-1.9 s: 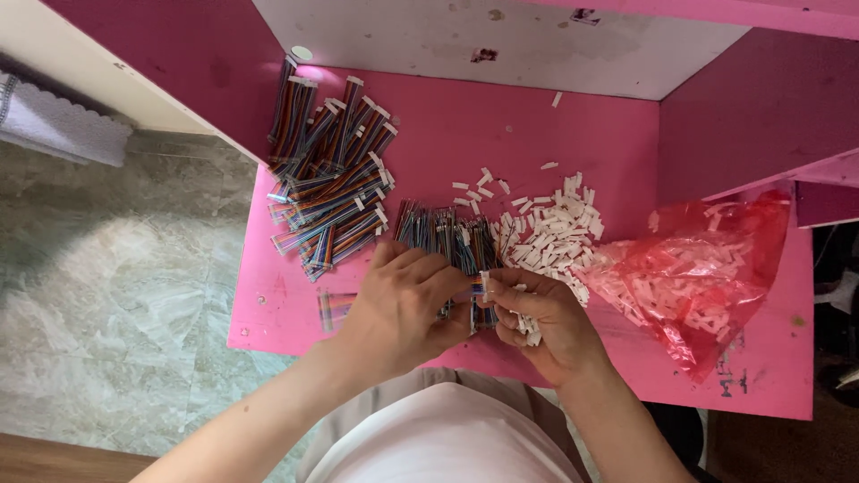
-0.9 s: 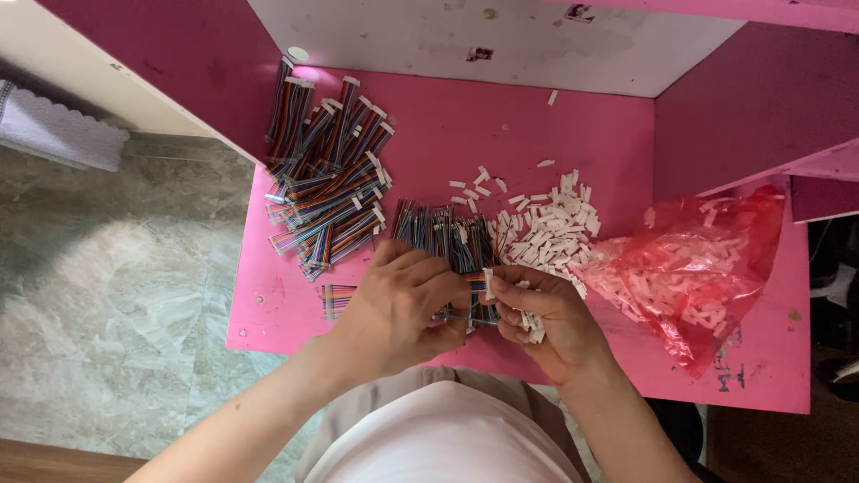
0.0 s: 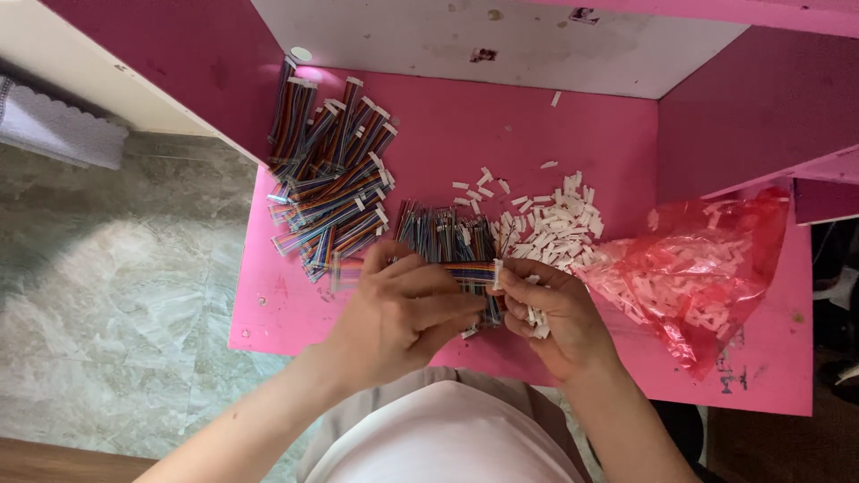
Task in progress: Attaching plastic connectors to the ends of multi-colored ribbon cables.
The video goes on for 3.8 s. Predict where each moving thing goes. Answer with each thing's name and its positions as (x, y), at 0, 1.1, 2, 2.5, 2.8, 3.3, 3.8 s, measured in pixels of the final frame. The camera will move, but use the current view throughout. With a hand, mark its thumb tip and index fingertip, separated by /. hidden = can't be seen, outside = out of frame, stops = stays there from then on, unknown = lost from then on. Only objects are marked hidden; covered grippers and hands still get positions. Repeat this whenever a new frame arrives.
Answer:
multi-colored ribbon cable: (416, 274) (421, 275) (414, 281) (416, 272) (344, 248) hidden hidden
handful of white connectors: (538, 319) (537, 324) (535, 325) (543, 313) (550, 300) (512, 329) (498, 339)
left hand: (479, 311)/(474, 309) (463, 291)/(457, 291) (477, 294)/(472, 294) (380, 279)/(384, 276) (353, 242)/(341, 220) (413, 315)/(390, 304) (443, 322)/(446, 316)
right hand: (508, 276)/(498, 267) (504, 280)/(496, 268) (505, 281)/(494, 274) (513, 272)/(508, 266) (547, 246)/(523, 259) (486, 280)/(473, 295) (463, 296)/(466, 314)

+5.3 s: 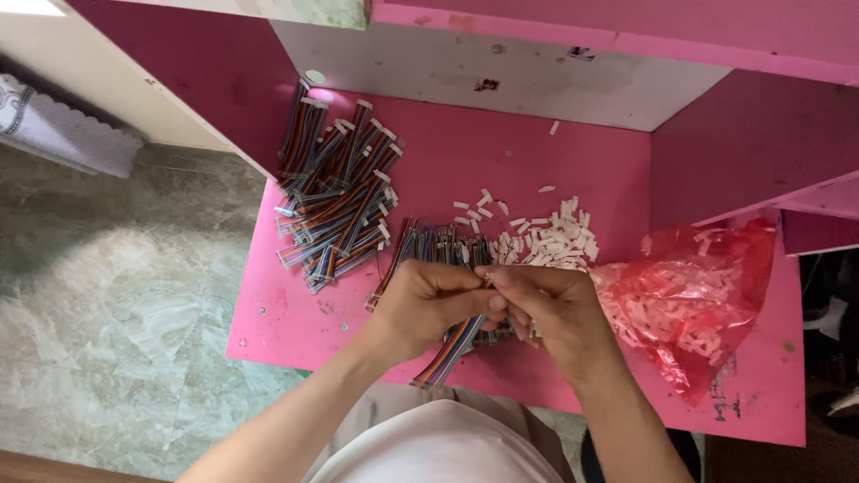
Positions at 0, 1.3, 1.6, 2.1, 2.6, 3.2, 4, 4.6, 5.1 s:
multi-colored ribbon cable: (456, 338) (430, 326) (438, 348) (434, 346) (415, 348) stops
white plastic connector: (489, 282) (471, 277) (490, 310) (491, 315) (486, 326) (489, 327) (489, 325) (490, 331) (490, 333)
handful of white connectors: (532, 329) (521, 321) (523, 340) (516, 349) (520, 354) (529, 355) (531, 354) (537, 360) (538, 362)
left hand: (495, 300)/(494, 308) (460, 291)/(470, 290) (473, 324)/(485, 329) (474, 330)/(491, 328) (462, 342)/(467, 351) (461, 340)/(466, 352) (463, 334)/(468, 343) (464, 338)/(467, 350) (465, 346)/(468, 354)
right hand: (501, 269)/(490, 282) (520, 285)/(495, 276) (502, 312)/(486, 293) (494, 311)/(477, 303) (503, 329)/(488, 312) (505, 329)/(491, 313) (505, 330)/(491, 315) (507, 334)/(494, 320) (507, 337)/(495, 321)

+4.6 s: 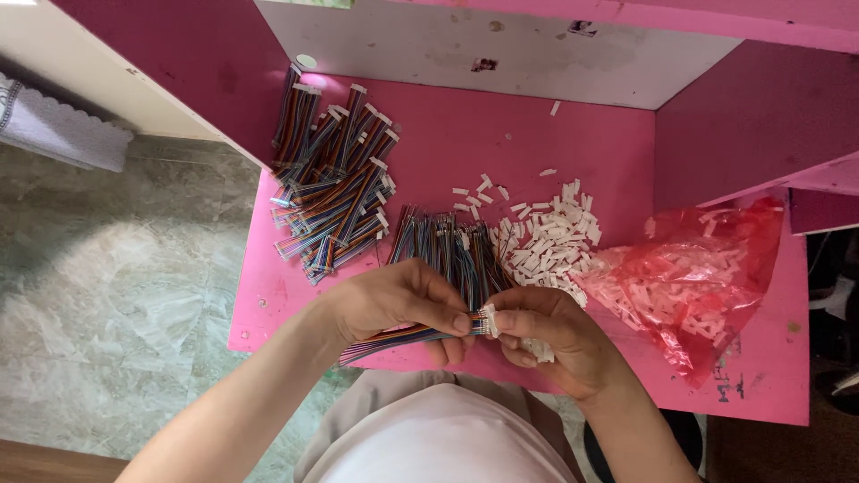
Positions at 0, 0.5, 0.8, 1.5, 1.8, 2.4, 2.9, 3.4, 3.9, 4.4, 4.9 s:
multi-colored ribbon cable: (412, 335) (413, 336) (413, 339) (410, 337) (408, 333) (409, 332) (408, 322) (407, 317) (402, 321) (412, 325) (408, 316)
handful of white connectors: (538, 349) (539, 350) (537, 352) (538, 350) (530, 328) (532, 319) (524, 319) (527, 328) (519, 318) stops
left hand: (462, 329)/(465, 341) (464, 337)/(467, 345) (463, 338)/(466, 346) (463, 334)/(464, 341) (456, 330)/(462, 338) (459, 325)/(462, 339) (461, 318)/(459, 337) (458, 312)/(454, 321) (454, 317)/(457, 336) (458, 307)/(459, 316) (465, 314)/(465, 322)
right hand: (507, 323)/(494, 310) (507, 326)/(495, 310) (505, 327)/(492, 314) (501, 322)/(492, 311) (488, 331)/(482, 320) (494, 320)/(491, 308) (487, 318)/(484, 307) (491, 318)/(485, 308) (482, 325)/(477, 311) (488, 310)/(483, 300) (485, 310)/(479, 302)

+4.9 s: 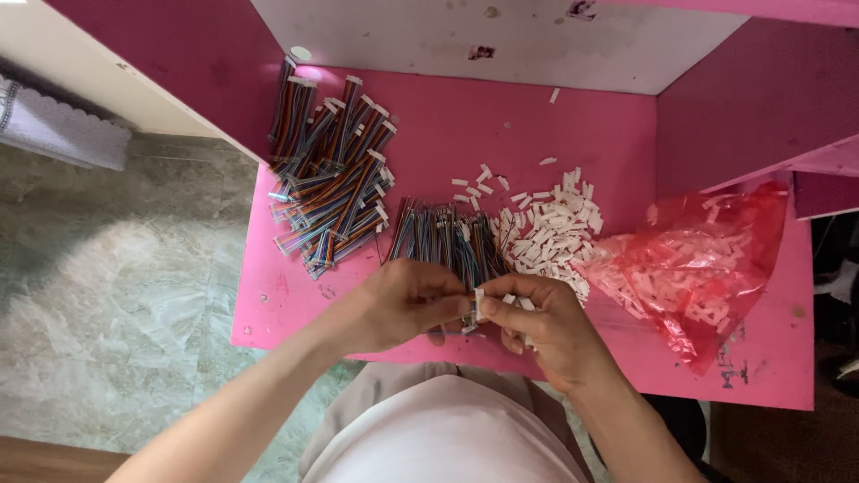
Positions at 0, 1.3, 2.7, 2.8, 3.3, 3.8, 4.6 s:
multi-colored ribbon cable: (405, 314) (412, 298) (413, 288) (414, 288) (410, 275) (359, 217) (359, 217)
white plastic connector: (479, 305) (492, 286) (492, 285) (493, 285) (478, 268) (395, 187) (395, 187)
handful of white connectors: (523, 314) (538, 328) (537, 330) (538, 330) (527, 324) (534, 339) (548, 365)
left hand: (463, 311)/(464, 319) (486, 317)/(476, 303) (461, 289)/(458, 304) (464, 292)/(461, 305) (458, 277)/(462, 280) (411, 255)/(401, 256) (440, 270)/(492, 302)
right hand: (483, 306)/(477, 298) (503, 290)/(493, 281) (504, 288)/(492, 279) (504, 289)/(492, 280) (498, 286)/(488, 278) (463, 316)/(474, 324) (511, 335)/(516, 344)

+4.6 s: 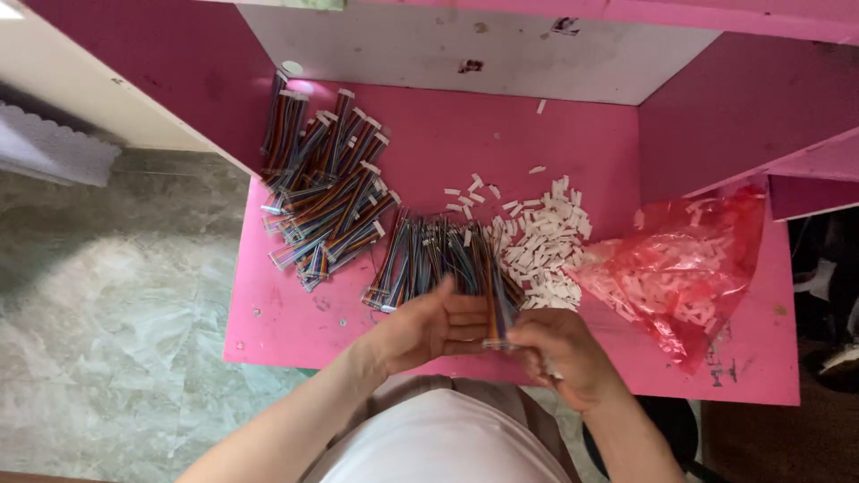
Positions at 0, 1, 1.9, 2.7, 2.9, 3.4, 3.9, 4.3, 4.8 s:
multi-colored ribbon cable: (498, 301) (447, 273) (469, 341) (466, 342) (464, 343) (442, 316) (438, 339) (433, 315) (425, 336)
white plastic connector: hidden hidden (499, 264) (493, 264) (492, 265) (489, 252) (491, 273) (483, 261) (499, 317)
handful of white connectors: (550, 368) (515, 349) (554, 314) (552, 317) (549, 312) (541, 302) (532, 334) (535, 315) (549, 341)
left hand: (444, 276)/(494, 306) (442, 256)/(457, 265) (508, 285)/(492, 312) (505, 291)/(490, 312) (509, 288)/(500, 312) (480, 263)/(485, 269) (490, 290)/(502, 301) (472, 274)/(487, 278) (484, 328)/(492, 332)
right hand: (514, 338)/(519, 347) (477, 349)/(478, 359) (525, 261)/(512, 264) (516, 263)/(502, 267) (510, 263)/(502, 263) (522, 241)/(495, 248) (500, 276)/(480, 274) (542, 277)/(490, 257) (521, 316)/(502, 302)

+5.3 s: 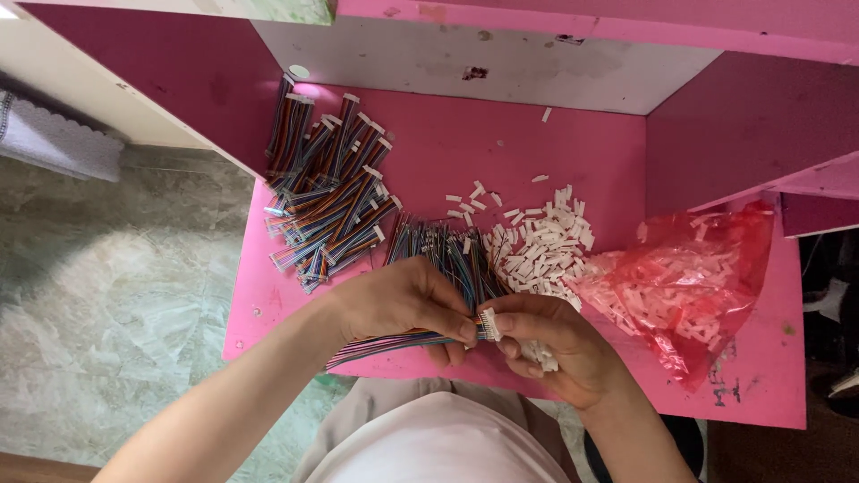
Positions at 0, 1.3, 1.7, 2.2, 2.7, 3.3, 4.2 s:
multi-colored ribbon cable: (407, 341) (400, 333) (407, 322) (336, 222) stops
white plastic connector: (491, 323) (472, 325) (478, 312) (427, 261) (380, 214) stops
handful of white connectors: (540, 354) (516, 327) (519, 324) (553, 320) hidden hidden (525, 335)
bundle of bare ribbon cables: (442, 274) (442, 274) (442, 274) (442, 274) (446, 281) (462, 282) (447, 278)
left hand: (466, 336)/(472, 344) (453, 337)/(449, 356) (453, 324)/(442, 334) (384, 222)/(377, 206) (426, 302)/(400, 286) (475, 290)/(463, 261) (459, 301)/(458, 312)
right hand: (507, 325)/(490, 310) (476, 335)/(467, 323) (485, 318)/(482, 302) (541, 264)/(525, 284) (498, 312)/(497, 312) (486, 305)/(491, 304) (517, 301)/(512, 311)

